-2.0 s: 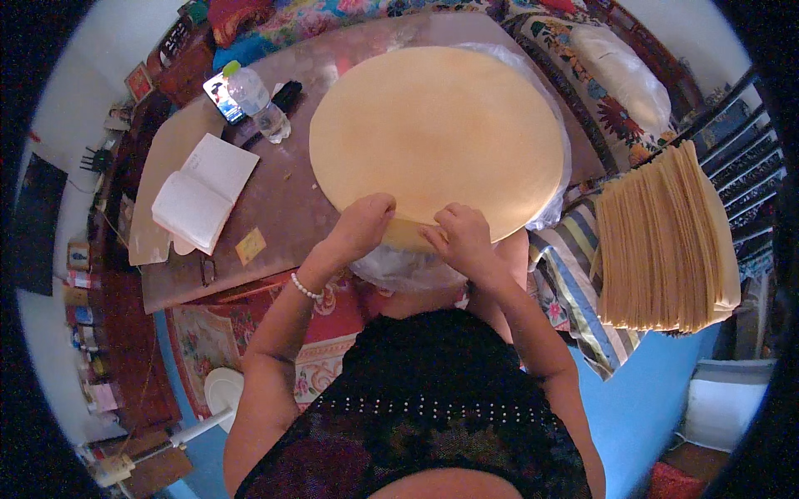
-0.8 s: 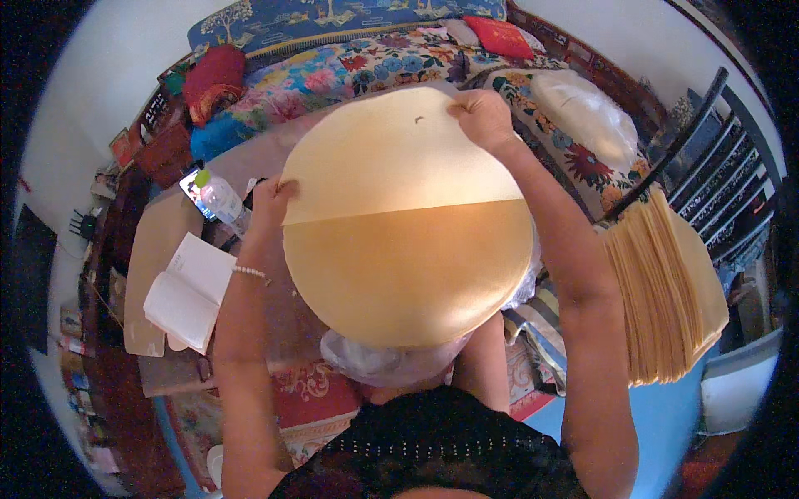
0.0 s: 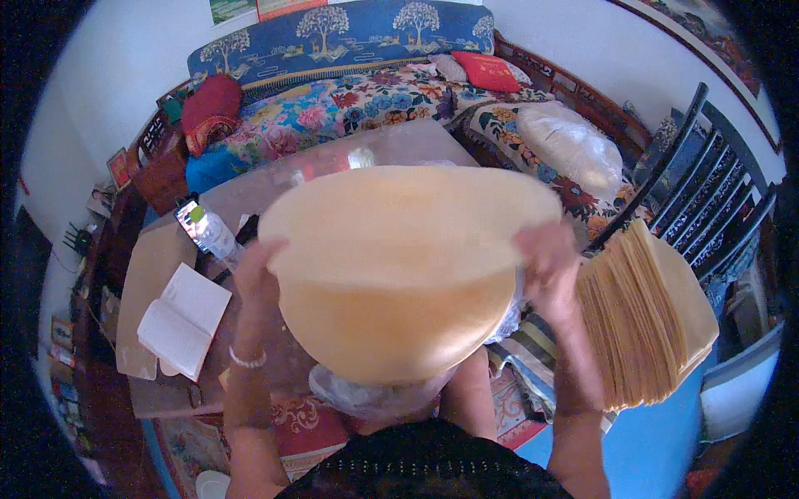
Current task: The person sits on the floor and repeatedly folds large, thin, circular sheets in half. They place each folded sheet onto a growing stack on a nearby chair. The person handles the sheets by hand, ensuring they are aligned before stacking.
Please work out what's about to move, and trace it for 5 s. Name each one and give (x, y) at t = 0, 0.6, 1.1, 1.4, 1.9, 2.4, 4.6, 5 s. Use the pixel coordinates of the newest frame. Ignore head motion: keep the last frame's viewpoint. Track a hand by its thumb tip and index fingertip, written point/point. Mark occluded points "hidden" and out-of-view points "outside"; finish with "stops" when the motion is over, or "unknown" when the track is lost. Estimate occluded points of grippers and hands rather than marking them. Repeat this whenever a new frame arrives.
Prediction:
large thin round yellow sheet: (406, 227) (404, 173) (404, 293) (404, 306) (401, 276) (402, 273) (392, 284) (411, 274)
left hand: (279, 256)/(278, 244) (251, 172)/(260, 157) (315, 360)/(316, 354) (292, 358)/(290, 354) (326, 243)/(319, 245) (336, 259)/(322, 236) (383, 324)/(360, 289) (424, 319)/(398, 282)
right hand: (526, 252)/(522, 241) (559, 174)/(546, 150) (510, 355)/(505, 344) (528, 356)/(515, 350) (478, 240)/(482, 242) (483, 247)/(490, 241) (417, 285)/(417, 265) (436, 239)/(455, 223)

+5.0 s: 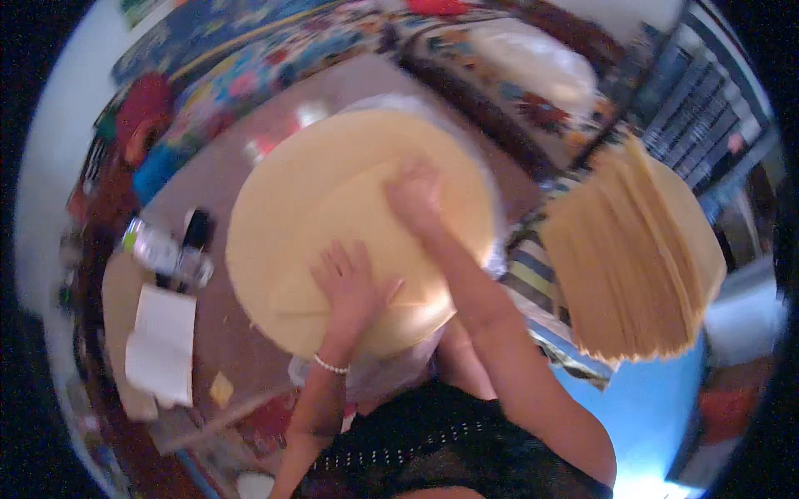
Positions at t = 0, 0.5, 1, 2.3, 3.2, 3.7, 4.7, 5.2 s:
large thin round yellow sheet: (368, 231) (353, 224) (698, 175) (665, 208) (677, 209) stops
large thin round yellow sheet: (293, 187) (293, 187) (293, 187) (293, 187) (293, 187) (293, 187) (293, 187) (359, 245)
left hand: (394, 279)/(354, 244) (348, 294)/(326, 270) (609, 111)/(649, 111) (654, 203)/(652, 165) (387, 336)/(388, 299) (369, 349)/(364, 323) (372, 351)/(369, 323) (362, 354)/(367, 328)
right hand: (389, 183)/(407, 161) (388, 190)/(390, 170) (747, 205)/(744, 195) (687, 236)/(696, 221) (497, 357)/(498, 340) (428, 313)/(427, 306) (425, 318)/(425, 305) (420, 316)/(419, 308)

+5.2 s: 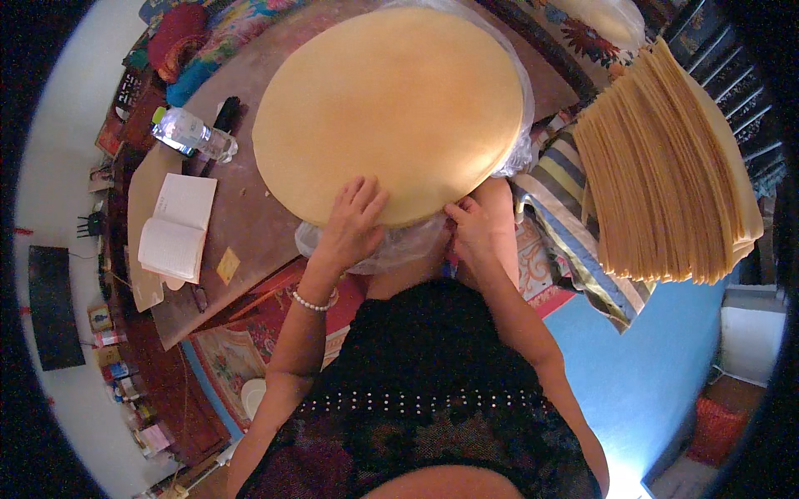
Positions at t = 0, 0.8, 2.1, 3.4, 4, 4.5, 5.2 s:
large thin round yellow sheet: (388, 119) (369, 102) (324, 70) (374, 59) (358, 118) (383, 104) (383, 79)
left hand: (375, 226)/(384, 194) (360, 180)/(359, 177) (340, 171)/(322, 145) (273, 150)/(268, 142) (257, 210)/(258, 203) (280, 124)/(276, 131) (289, 125)/(268, 115)
right hand: (444, 201)/(444, 194) (454, 191)/(464, 149) (445, 27)/(448, 23) (539, 115)/(536, 102) (549, 185)/(534, 175) (493, 72)/(501, 74) (505, 84)/(516, 88)

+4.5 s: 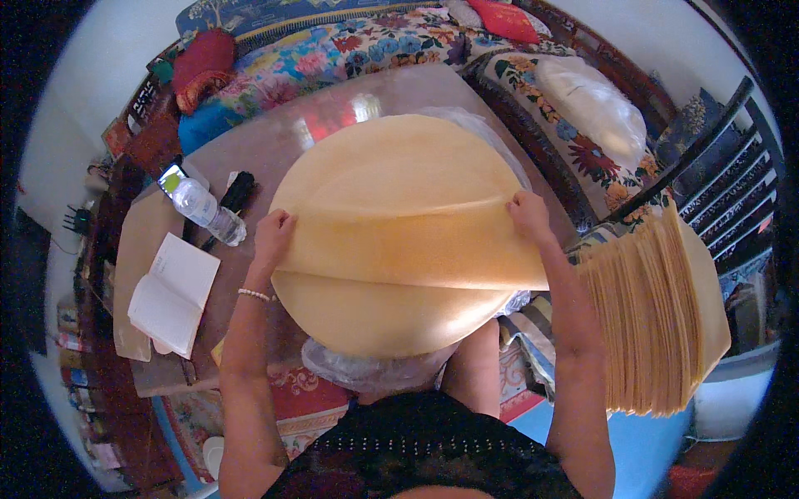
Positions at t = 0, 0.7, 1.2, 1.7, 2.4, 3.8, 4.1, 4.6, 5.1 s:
large thin round yellow sheet: (406, 237) (414, 224) (402, 233) (415, 236) (418, 243) (395, 236) (397, 223) (678, 197) (697, 291)
left hand: (294, 218)/(288, 222) (306, 227)/(286, 209) (430, 310)/(411, 268) (466, 345)/(465, 312) (428, 370)/(434, 353) (385, 311)/(366, 259) (355, 294)/(347, 254) (571, 162)/(608, 144) (673, 224)/(687, 232)
right hand: (508, 205)/(514, 207) (520, 229)/(529, 233) (531, 268)/(526, 279) (365, 262)/(369, 264) (350, 284)/(354, 278) (445, 221)/(453, 204) (444, 209)/(454, 192) (743, 227)/(742, 219) (723, 324)/(733, 315)

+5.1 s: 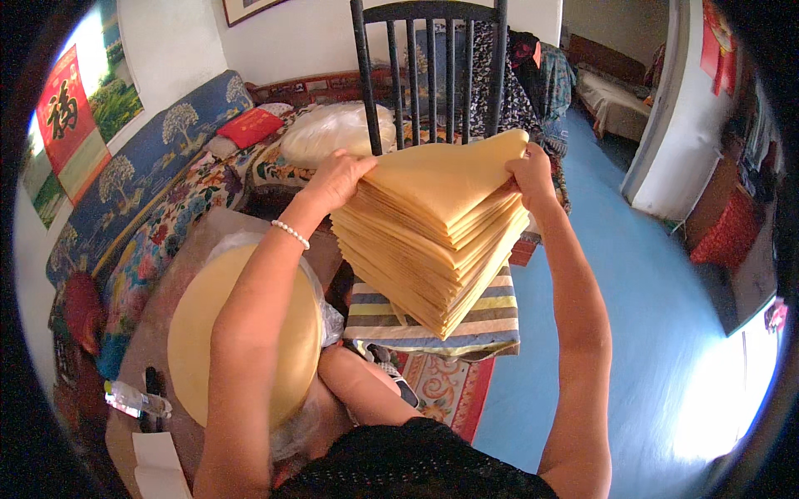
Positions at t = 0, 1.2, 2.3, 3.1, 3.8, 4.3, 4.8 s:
large thin round yellow sheet: (206, 331) (206, 331) (206, 331) (185, 381) (182, 382) (175, 374) (176, 376)
left hand: (354, 173)/(371, 163) (267, 292)/(263, 273) (273, 427)/(262, 413) (272, 427)/(260, 412) (266, 425)/(254, 413) (247, 417)/(245, 407) (250, 419)/(246, 410)
right hand: (508, 160)/(517, 142) (428, 338)/(429, 321) (310, 386)/(305, 381) (308, 385)/(304, 382) (311, 381)/(304, 372) (297, 371)/(282, 346) (298, 373)/(282, 358)

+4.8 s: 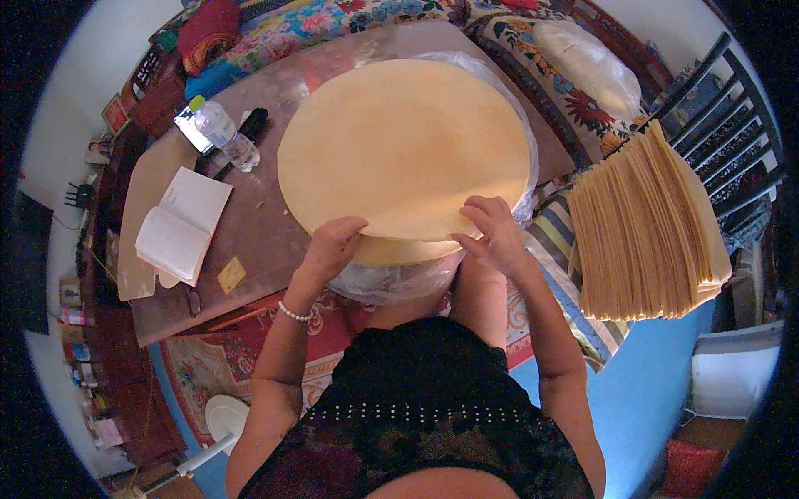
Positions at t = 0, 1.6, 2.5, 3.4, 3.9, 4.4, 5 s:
large thin round yellow sheet: (403, 152) (405, 123) outside (418, 158) (420, 153) (419, 145) (420, 135)
left hand: (356, 236)/(362, 224) (346, 88)/(336, 96) outside (335, 125)/(332, 123) (397, 96)/(394, 85) (427, 213)/(411, 171) (479, 241)/(465, 204)
right hand: (462, 235)/(466, 211) (465, 196)/(481, 169) outside (533, 185)/(533, 181) (527, 154)/(531, 157) (509, 187)/(499, 194) (431, 163)/(438, 163)

